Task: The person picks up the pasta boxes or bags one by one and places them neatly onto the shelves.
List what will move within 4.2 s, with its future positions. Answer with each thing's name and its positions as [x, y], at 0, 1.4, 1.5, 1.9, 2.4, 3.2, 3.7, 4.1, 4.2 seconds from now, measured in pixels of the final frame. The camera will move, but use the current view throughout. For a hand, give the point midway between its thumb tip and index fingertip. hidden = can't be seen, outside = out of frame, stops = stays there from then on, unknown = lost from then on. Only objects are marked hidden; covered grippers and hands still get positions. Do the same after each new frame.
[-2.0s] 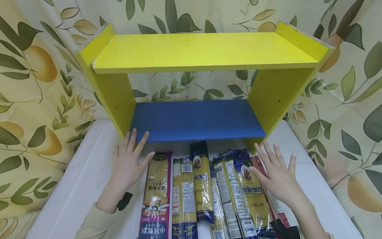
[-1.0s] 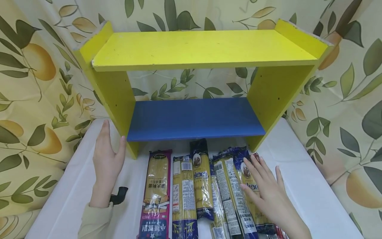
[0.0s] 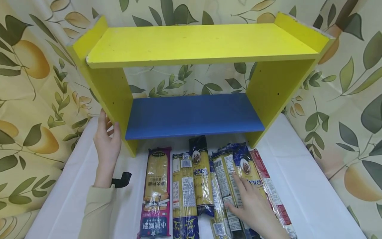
blue-ended spaghetti bag with white back label: [233, 193] [232, 193] [232, 193] [231, 189] [234, 184] [237, 163] [232, 124] hidden hidden
right hand: [235, 187] [234, 184] [234, 185] [235, 184] [237, 180] [245, 158] [239, 115] unknown

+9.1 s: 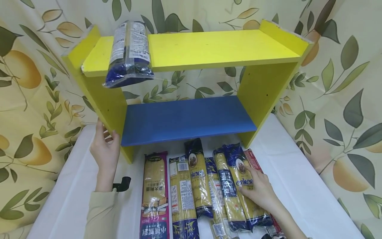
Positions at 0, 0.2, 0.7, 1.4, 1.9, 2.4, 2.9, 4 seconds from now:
blue and yellow Ankara spaghetti bag: [247, 186] [246, 186] [246, 185] [246, 185] [248, 185] [251, 185] [256, 181] [221, 71]
right hand: [248, 177] [247, 176] [247, 174] [249, 173] [252, 171] [254, 169] [256, 165] [224, 47]

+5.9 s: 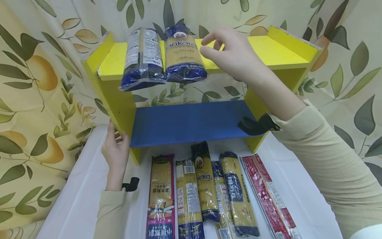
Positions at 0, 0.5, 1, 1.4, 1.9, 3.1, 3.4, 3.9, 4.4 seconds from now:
red spaghetti bag: [270, 197] [270, 197] [270, 197] [270, 197] [270, 197] [268, 194] [269, 194] [275, 192] [288, 178]
right hand: [209, 47] [234, 82] [257, 132] [264, 160] [269, 182] [270, 185] [272, 184] [280, 181] [291, 164]

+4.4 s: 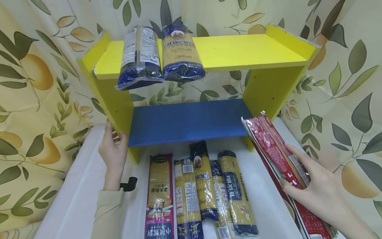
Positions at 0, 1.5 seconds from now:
red spaghetti bag: [288, 177] [238, 46]
right hand: [290, 162] [233, 33]

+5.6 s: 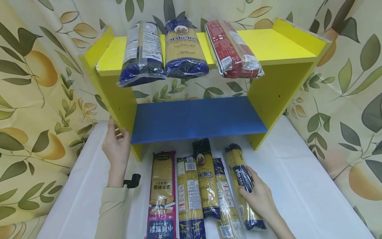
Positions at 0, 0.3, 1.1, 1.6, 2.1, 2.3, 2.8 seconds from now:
La Sicilia spaghetti bag with navy label: [244, 186] [250, 182] [290, 180] [322, 139] [305, 46] [294, 38] [281, 37]
right hand: [250, 175] [256, 172] [295, 169] [334, 123] [314, 30] [301, 22] [284, 22]

